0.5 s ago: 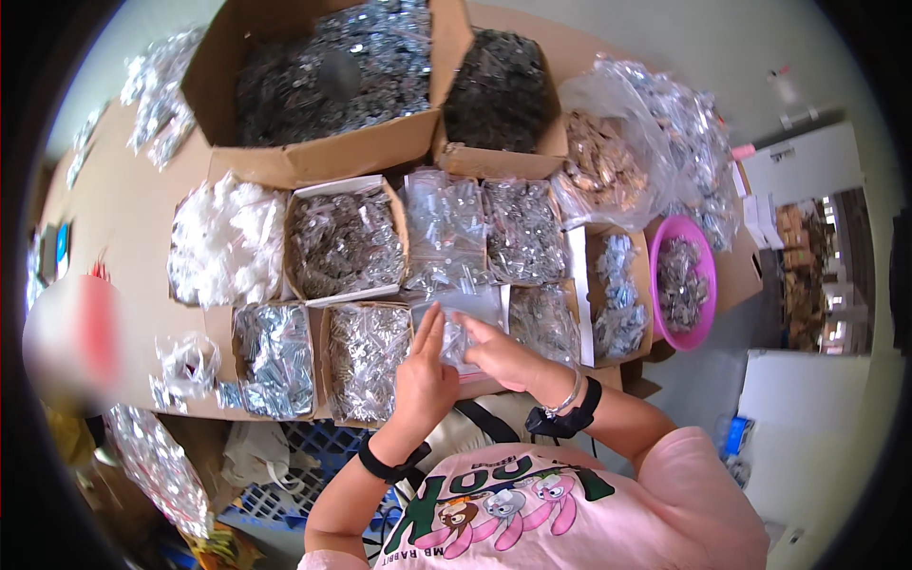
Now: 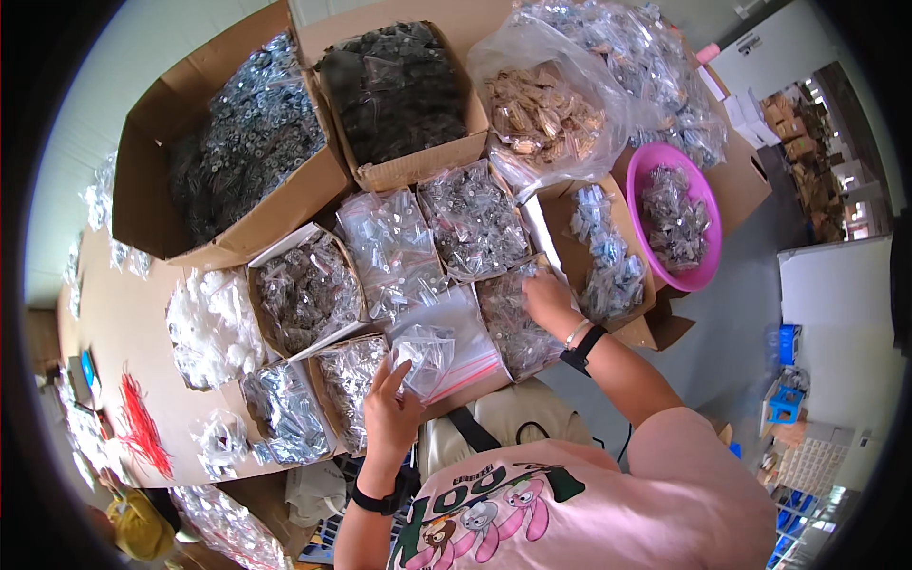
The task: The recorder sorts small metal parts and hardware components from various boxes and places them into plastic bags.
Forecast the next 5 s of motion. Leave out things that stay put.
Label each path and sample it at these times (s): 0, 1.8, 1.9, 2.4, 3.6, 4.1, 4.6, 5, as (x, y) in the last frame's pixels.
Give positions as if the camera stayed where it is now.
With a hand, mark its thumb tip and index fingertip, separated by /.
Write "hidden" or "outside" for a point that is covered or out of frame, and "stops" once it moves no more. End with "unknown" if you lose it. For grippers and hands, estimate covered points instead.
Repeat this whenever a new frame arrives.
clear zip bag with red seal: (423, 356) (408, 366) (406, 364) (402, 364) (417, 367) (409, 365) (408, 348) (401, 348)
left hand: (406, 395)/(407, 367) (392, 391)/(393, 357) (389, 390)/(389, 356) (386, 392)/(380, 360) (412, 405)/(394, 358) (382, 409)/(381, 395) (380, 387)/(377, 383) (371, 389)/(369, 387)
right hand: (521, 297)/(529, 290) (662, 216)/(639, 201) (645, 219)/(642, 215) (641, 207)/(637, 203) (430, 377)/(419, 380) (448, 346)/(444, 344) (452, 325)/(442, 321) (431, 332)/(434, 324)

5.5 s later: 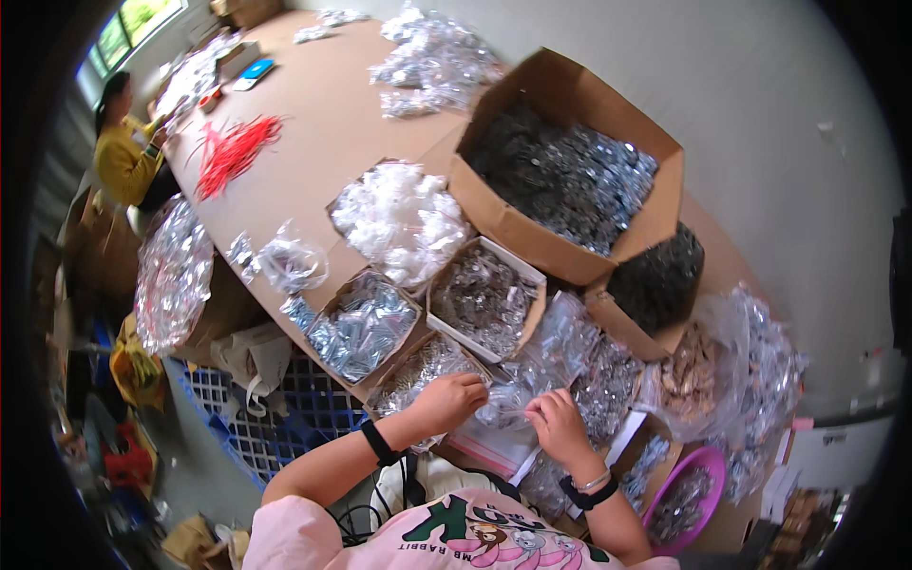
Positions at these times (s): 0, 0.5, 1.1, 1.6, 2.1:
clear zip bag with red seal: (504, 403) (513, 403) (499, 407) (486, 405) (545, 447)
left hand: (483, 402)/(480, 399) (503, 409)/(503, 404) (489, 391)/(489, 389) (475, 390)/(477, 388) (468, 395)/(467, 385)
right hand: (529, 416)/(533, 412) (524, 410)/(527, 406) (506, 404)/(512, 404) (492, 398)/(500, 397) (598, 466)/(601, 470)

